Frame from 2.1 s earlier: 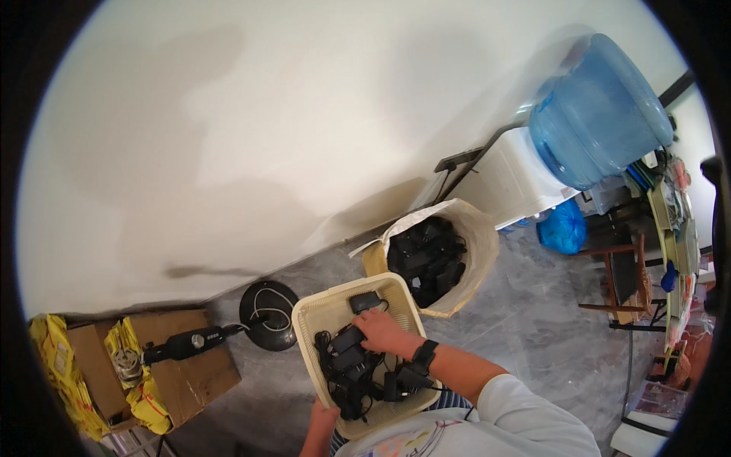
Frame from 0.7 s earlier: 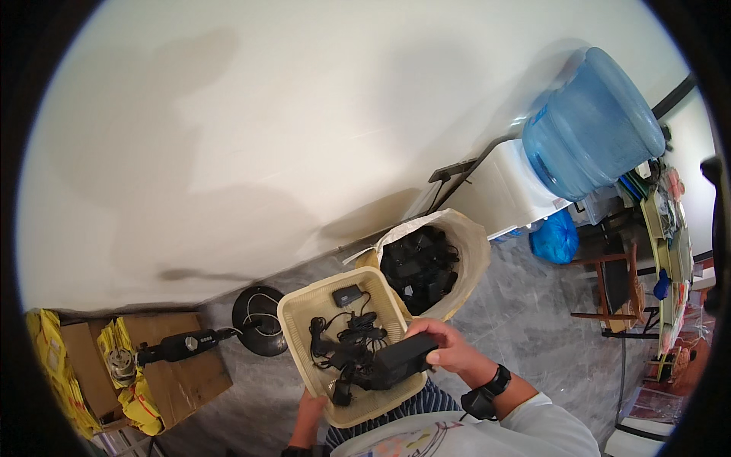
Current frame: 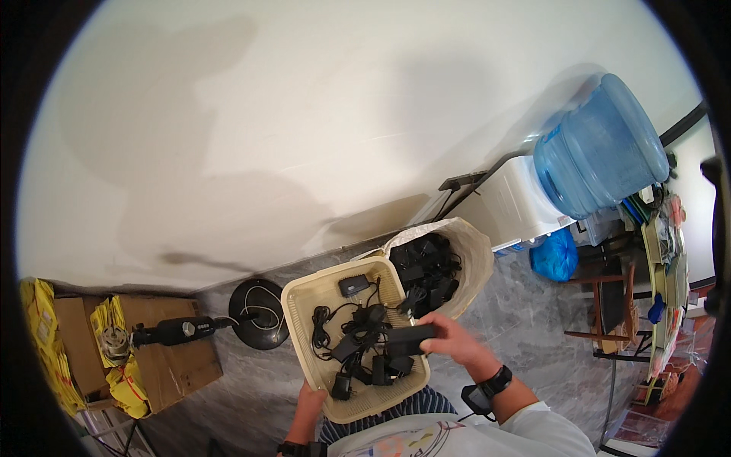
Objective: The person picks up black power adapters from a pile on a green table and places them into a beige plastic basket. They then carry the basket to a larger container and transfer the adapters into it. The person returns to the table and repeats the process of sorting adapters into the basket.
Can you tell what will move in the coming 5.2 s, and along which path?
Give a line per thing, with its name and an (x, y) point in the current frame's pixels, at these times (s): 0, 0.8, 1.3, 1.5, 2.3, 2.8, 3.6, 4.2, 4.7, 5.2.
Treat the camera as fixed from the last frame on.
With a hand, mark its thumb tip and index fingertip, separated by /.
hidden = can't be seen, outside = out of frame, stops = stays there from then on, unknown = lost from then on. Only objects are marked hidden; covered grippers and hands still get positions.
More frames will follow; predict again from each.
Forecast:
beige plastic basket: (355, 339) (362, 342) (347, 351) (338, 348) (351, 355) (343, 349) (335, 346) (343, 346) (330, 343) (323, 341)
large black power adapter: (410, 339) (396, 310) (408, 313) (435, 284) (415, 272) hidden hidden hidden hidden hidden
black power adapter: (354, 284) (365, 287) (344, 302) (334, 299) (347, 308) (434, 276) (436, 269) hidden hidden hidden
black power adapter: hidden hidden hidden hidden hidden hidden hidden (335, 350) (363, 363) (448, 280)
black power adapter: (400, 364) (406, 368) (389, 373) (382, 367) (383, 371) (384, 374) (380, 367) hidden hidden (371, 357)
small black power adapter: (342, 386) (346, 391) (336, 398) (330, 396) (340, 403) (329, 394) (327, 395) (335, 394) (324, 392) (318, 389)
left hand: (323, 393)/(323, 373) (327, 396)/(324, 374) (317, 401)/(312, 382) (312, 399)/(307, 380) (315, 405)/(308, 390) (312, 400)/(308, 381) (308, 401)/(305, 384) (315, 402)/(313, 383) (305, 398)/(301, 378) (298, 396)/(294, 376)
right hand: (421, 345)/(416, 328) (396, 312)/(390, 302) (423, 320)/(415, 300) (449, 295)/(445, 275) (350, 319)/(357, 294) (442, 288)/(424, 268) (429, 277)/(443, 260) (347, 347)/(339, 335) (391, 364)/(381, 349) (462, 290)/(464, 278)

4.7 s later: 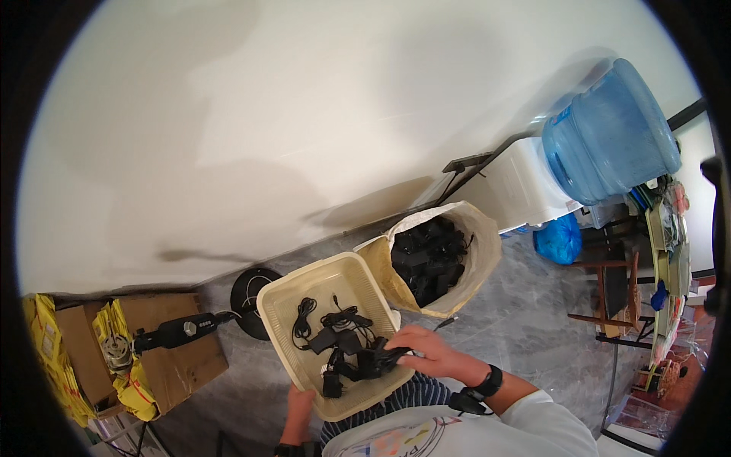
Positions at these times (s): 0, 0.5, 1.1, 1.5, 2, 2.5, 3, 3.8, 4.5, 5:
black power adapter: (371, 361) (457, 268) (440, 248) hidden hidden hidden hidden hidden hidden hidden
black power adapter: hidden hidden (364, 360) (371, 359) (373, 361) (444, 312) (442, 259) hidden hidden hidden
large black power adapter: hidden (360, 359) (366, 368) (376, 370) (378, 370) (364, 363) (362, 361) (372, 357) (407, 366) (503, 311)
black power adapter: hidden (377, 347) (382, 352) (391, 354) (394, 357) (379, 356) (379, 354) (383, 345) (387, 337) (388, 340)
small black power adapter: (331, 385) (325, 382) (327, 384) (332, 382) (339, 385) (331, 389) (331, 389) (344, 384) (345, 376) (342, 372)
right hand: (400, 361)/(389, 345) (471, 279)/(473, 266) (441, 255)/(442, 241) (367, 321)/(355, 304) (373, 317)/(368, 302) (458, 270)/(450, 260) (439, 267)/(440, 247) (382, 372)/(361, 343) (446, 377)/(383, 350) (539, 327)/(475, 286)

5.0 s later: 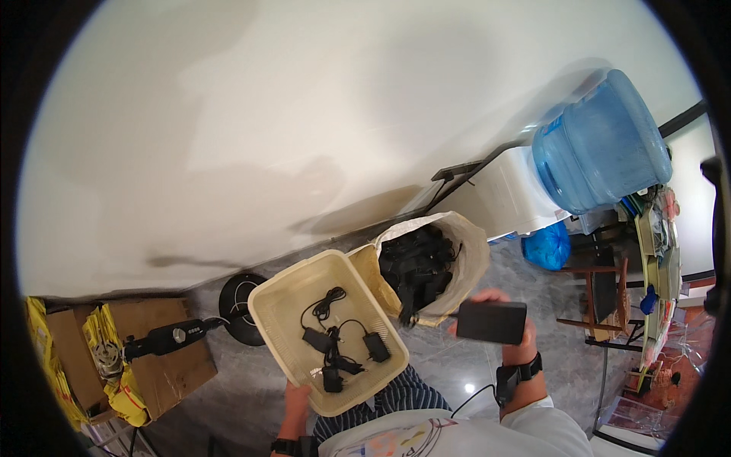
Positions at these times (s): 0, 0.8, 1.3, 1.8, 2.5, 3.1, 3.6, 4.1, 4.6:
beige plastic basket: (328, 331) (314, 338) (325, 329) (331, 333) (313, 332) (319, 332) (323, 327) (317, 331) (315, 337)
large black power adapter: (491, 322) (405, 298) hidden hidden hidden hidden hidden hidden hidden
slim black power adapter: (316, 339) (302, 344) (319, 334) (321, 341) (432, 286) hidden hidden hidden hidden
black power adapter: (377, 347) (363, 351) (376, 353) (383, 359) (358, 352) (369, 351) (377, 360) (395, 347) (433, 286)
small black power adapter: (331, 379) (323, 385) (328, 378) (333, 384) (317, 380) (327, 380) (332, 379) (349, 357) (346, 359)
left hand: (308, 389)/(302, 369) (298, 399)/(292, 378) (304, 390)/(298, 367) (305, 393)/(300, 370) (289, 392)/(283, 369) (296, 395)/(291, 373) (299, 394)/(295, 370) (298, 391)/(291, 369) (296, 397)/(288, 375)
right hand: (527, 338)/(464, 297) (401, 293)/(404, 272) (348, 316)/(335, 298) (351, 332)/(343, 319) (440, 292)/(439, 277) (403, 298)/(398, 281) (353, 331)/(350, 314) (398, 332)/(386, 327) (440, 265)/(435, 260)

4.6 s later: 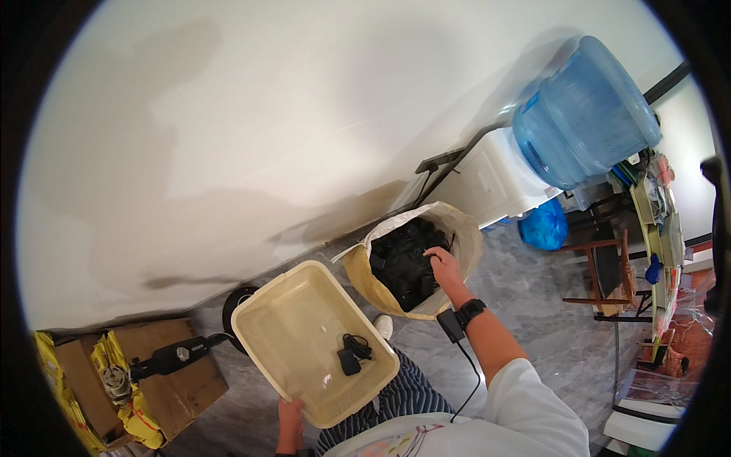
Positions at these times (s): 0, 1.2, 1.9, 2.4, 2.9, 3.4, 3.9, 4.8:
beige plastic basket: (315, 343) (319, 340) (306, 339) (311, 338) (284, 338) (273, 455) outside outside
small black power adapter: (348, 362) (353, 367) (431, 274) (437, 269) hidden hidden hidden hidden
left hand: (301, 404)/(293, 383) (302, 403)/(296, 381) (296, 402)/(289, 382) (300, 401)/(291, 380) (306, 394)/(299, 384) outside outside outside
right hand: (432, 257)/(426, 253) (353, 364)/(352, 352) (433, 260)/(435, 257) (448, 273)/(446, 266) (434, 266)/(430, 260) (270, 390)/(263, 384) outside outside

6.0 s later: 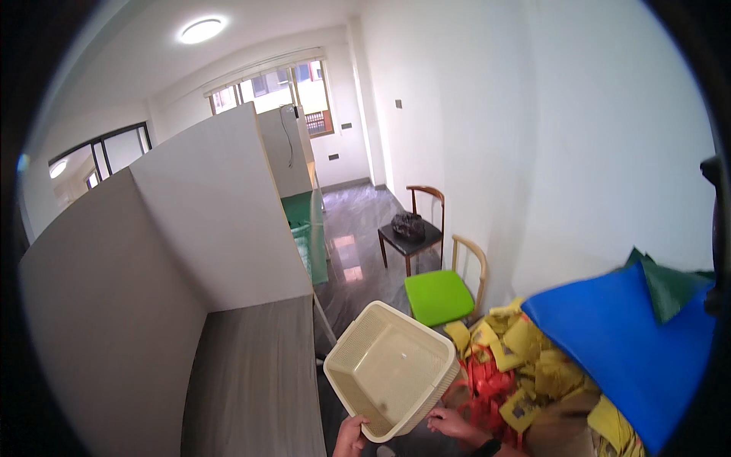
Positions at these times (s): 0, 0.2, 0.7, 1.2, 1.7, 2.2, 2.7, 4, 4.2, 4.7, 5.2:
beige plastic basket: (391, 370) (387, 327) (371, 261) (334, 232) (325, 222) (317, 205) (306, 199) (285, 198) stops
black power adapter: hidden hidden hidden (282, 222) (282, 222) (282, 222) (282, 222) (281, 226) (281, 207) (283, 176) (283, 215)
left hand: (363, 420)/(369, 410) (361, 374)/(367, 369) (354, 298)/(357, 296) (332, 260)/(329, 260) (321, 245)/(317, 245) (315, 228)/(311, 232) (290, 239)/(282, 240) (283, 245)/(271, 246) stops
right hand: (427, 421)/(423, 421) (417, 386)/(414, 387) (397, 305)/(394, 307) (400, 260)/(399, 261) (371, 212)/(370, 215) (344, 200)/(337, 198) (330, 195)/(325, 192) (286, 224)/(279, 226) (283, 203)/(278, 208) (287, 169)/(280, 175) (294, 209)/(289, 210)

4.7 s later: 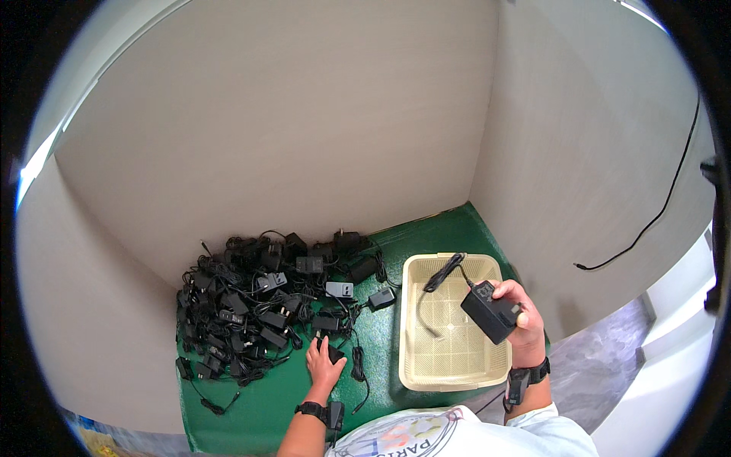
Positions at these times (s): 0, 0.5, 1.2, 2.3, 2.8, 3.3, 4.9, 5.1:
black power adapter: (491, 312) (426, 322) stops
black power adapter: (332, 353) (332, 353) (397, 343) (427, 337) stops
black power adapter: (382, 298) (382, 298) (382, 298) (382, 298) (382, 298) (378, 300) (454, 338) (458, 338)
black power adapter: (327, 323) (327, 323) (327, 323) (327, 323) (325, 323) (319, 344) (309, 356) (371, 374)
left hand: (344, 362)/(325, 338) (345, 362)/(327, 338) (395, 362)/(406, 322) (374, 341)/(361, 322) (332, 361)/(334, 356) (328, 381)/(331, 381) (298, 363)/(299, 359) (338, 364)/(343, 358)
right hand: (519, 321)/(492, 295) (438, 353)/(444, 332) (394, 373)/(402, 352) (401, 379)/(408, 353) (422, 349)/(424, 335) (379, 308)/(374, 293) (447, 339)/(454, 326) (451, 344)/(463, 333)

